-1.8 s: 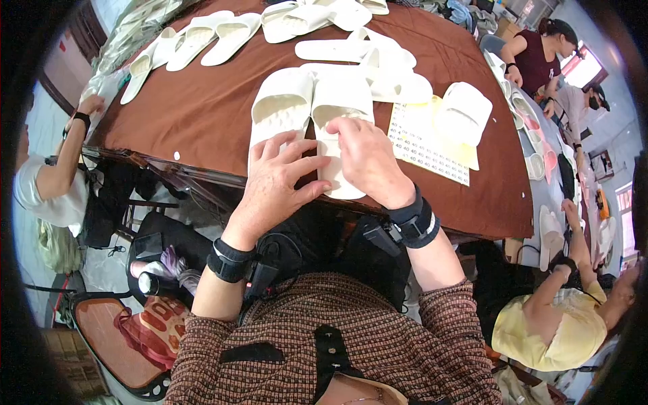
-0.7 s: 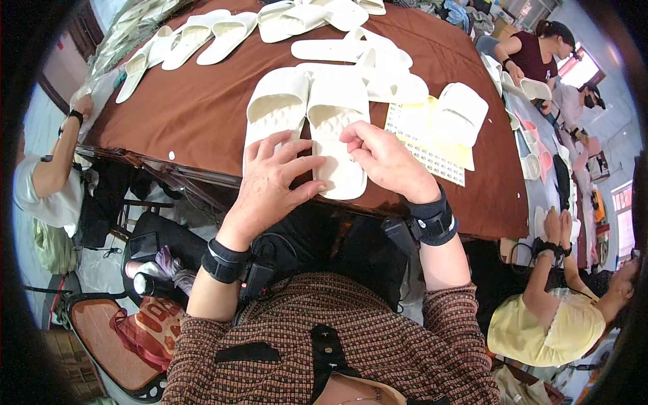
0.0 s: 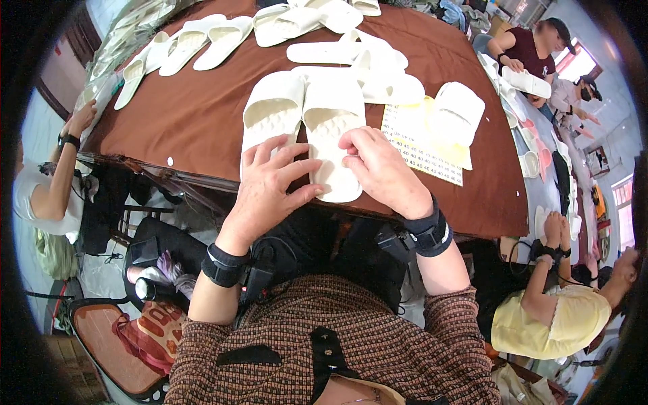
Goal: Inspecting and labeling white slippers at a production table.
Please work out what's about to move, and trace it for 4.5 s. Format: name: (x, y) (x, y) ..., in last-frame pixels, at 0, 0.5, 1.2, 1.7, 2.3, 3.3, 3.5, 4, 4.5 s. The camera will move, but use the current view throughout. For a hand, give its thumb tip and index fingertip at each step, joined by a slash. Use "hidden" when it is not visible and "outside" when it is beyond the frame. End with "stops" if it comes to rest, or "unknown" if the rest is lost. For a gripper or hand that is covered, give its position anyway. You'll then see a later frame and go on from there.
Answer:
white slipper, left foot: (271, 127) (271, 127) (261, 136) (431, 142) hidden hidden hidden hidden hidden
white slipper, right foot: (334, 132) (334, 132) (321, 126) (492, 109) hidden hidden hidden hidden hidden
white slipper, left foot: (190, 43) (190, 43) (190, 43) (190, 43) (190, 43) (190, 43) (190, 43) (225, 44) (256, 73)
white slipper, right foot: (224, 42) (224, 42) (224, 42) (224, 42) (224, 42) (231, 39) (223, 42) (198, 30) (222, 39)
left hand: (316, 190)/(315, 163) (229, 130)/(231, 125) (220, 122)/(224, 121) (228, 121)/(231, 120) (239, 115)/(242, 114) (227, 70)/(205, 59) (215, 66)/(201, 62) (160, 57)/(189, 57) (135, 110)/(184, 92)
right hand: (349, 158)/(348, 145) (366, 141)/(362, 130) (353, 129)/(351, 123) (521, 107)/(514, 98) (526, 113)/(520, 105) (426, 143)/(422, 136) (427, 147)/(423, 140) (433, 163)/(430, 153) (433, 187)/(432, 179)

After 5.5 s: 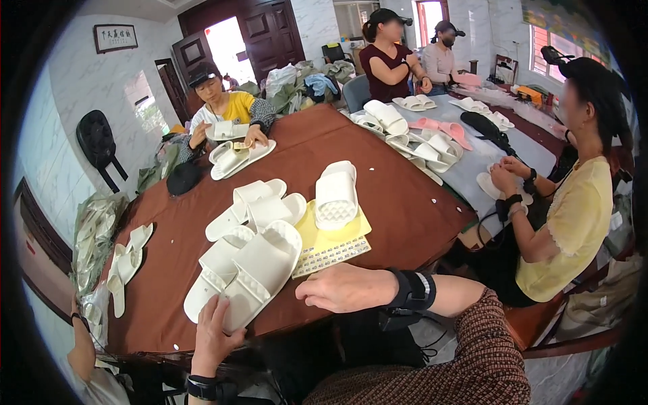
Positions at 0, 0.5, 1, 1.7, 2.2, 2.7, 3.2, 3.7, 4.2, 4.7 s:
white slipper, left foot: (218, 271) (222, 266) (229, 275) (234, 301) (221, 303) (222, 302) (217, 302) stops
white slipper, right foot: (259, 275) (257, 281) (261, 290) (278, 296) (263, 292) (264, 276) (259, 280) stops
left hand: (240, 333)/(225, 302) (194, 293)/(188, 281) (216, 307)/(207, 292) (238, 340)/(223, 326) (229, 344)/(221, 328) (232, 340)/(224, 327) (290, 329)/(282, 312) stops
right hand: (309, 304)/(307, 297) (300, 308)/(286, 292) (286, 288)/(278, 264) (298, 287)/(283, 265) (273, 256)/(250, 242) (272, 251)/(259, 244) (279, 290)/(267, 289) (278, 303)/(265, 300) stops

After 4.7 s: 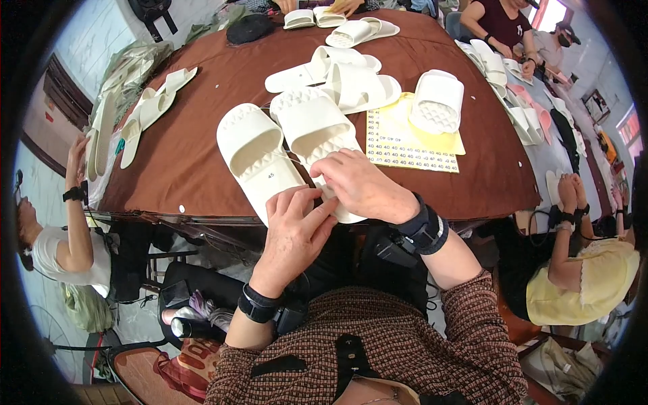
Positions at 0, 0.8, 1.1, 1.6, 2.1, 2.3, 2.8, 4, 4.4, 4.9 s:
right hand: (328, 186)/(319, 176) (364, 168)/(355, 160) (361, 169)/(355, 161) (357, 163)/(355, 153) (355, 159)/(356, 145) (355, 167)/(353, 151) (370, 168)/(364, 153) (379, 183)/(369, 173) (368, 194)/(362, 183) (368, 204)/(362, 191)

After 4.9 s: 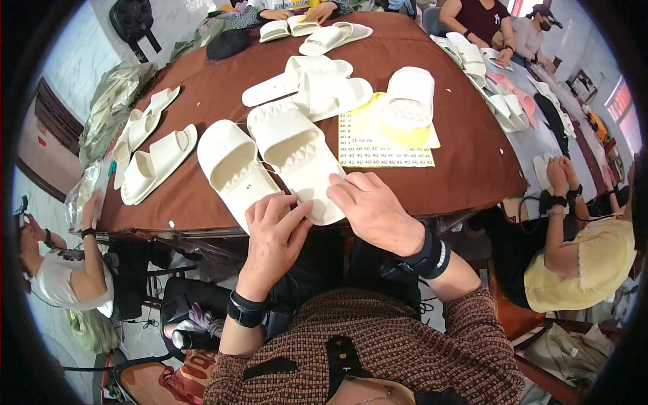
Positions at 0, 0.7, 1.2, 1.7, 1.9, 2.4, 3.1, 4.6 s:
white slipper, left foot: (237, 175) (237, 175) (237, 175) (237, 175) (235, 178) (234, 189) (225, 170) hidden
white slipper, right foot: (300, 162) (300, 162) (300, 162) (300, 162) (296, 160) (297, 151) (287, 148) (468, 89)
left hand: (306, 223)/(308, 204) (304, 224)/(307, 204) (297, 227)/(299, 211) (240, 224)/(252, 234) (243, 220)/(259, 226) (238, 232)/(249, 223) (244, 227)/(247, 212) (234, 181)/(234, 179)
right hand: (343, 205)/(336, 193) (355, 183)/(342, 176) (349, 211)/(335, 194) (338, 215)/(316, 190) (338, 210)/(315, 190) (337, 202)/(339, 155) (309, 212)/(297, 180) (469, 107)/(460, 108)

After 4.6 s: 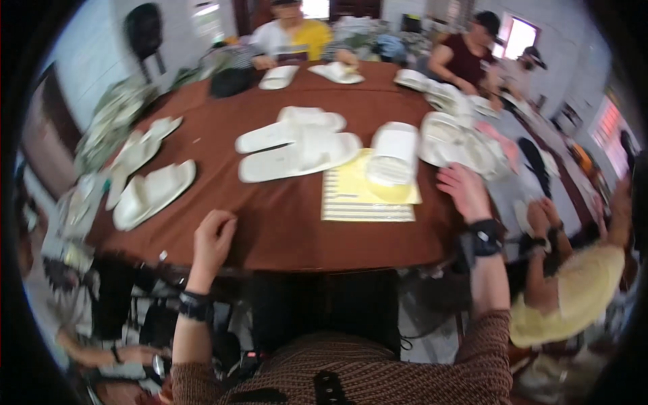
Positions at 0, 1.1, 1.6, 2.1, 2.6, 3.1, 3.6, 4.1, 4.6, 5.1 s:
white slipper, left foot: hidden (166, 191) (259, 184) (242, 182) (259, 221) (263, 223) (263, 228) (255, 235) (254, 235) (245, 227)
white slipper, right foot: hidden (192, 180) (293, 188) (313, 178) (364, 194) (345, 199) (323, 211) (308, 223) (302, 228) (302, 230)
left hand: (230, 222)/(230, 219) (153, 187)/(138, 178) (232, 183)/(214, 151) (236, 189)/(212, 158) (262, 205)/(254, 176) (263, 220)/(246, 189) (242, 230)/(235, 200) (227, 229)/(223, 198) (241, 246)/(231, 214) (305, 272)/(299, 239)
right hand: (457, 164)/(448, 164) (406, 220)/(395, 215) (338, 205)/(327, 196) (387, 179)/(378, 167) (387, 136)/(383, 114) (331, 134)/(327, 139) (309, 143)/(310, 139) (343, 219)/(333, 206) (338, 244)/(333, 228) (337, 242)/(326, 228)

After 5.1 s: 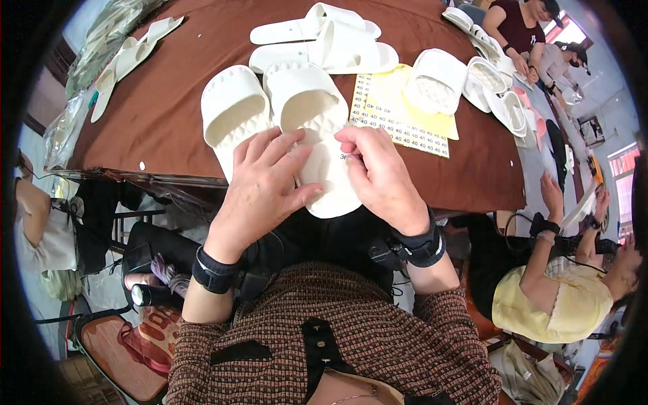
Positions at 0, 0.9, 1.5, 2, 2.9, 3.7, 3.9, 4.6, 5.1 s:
left hand: (308, 191)/(307, 149) (312, 192)/(306, 147) (311, 191)/(306, 146) (313, 192)/(308, 147) (313, 192)/(308, 148) (312, 189)/(308, 140) (312, 189)/(307, 143) (315, 191)/(319, 157) (313, 188)/(320, 154)
right hand: (353, 159)/(344, 139) (358, 158)/(346, 134) (355, 157)/(347, 133) (352, 160)/(336, 137) (350, 153)/(340, 142) (323, 144)/(317, 139) (325, 142)/(318, 137) (326, 134)/(317, 120) (326, 135)/(318, 124)

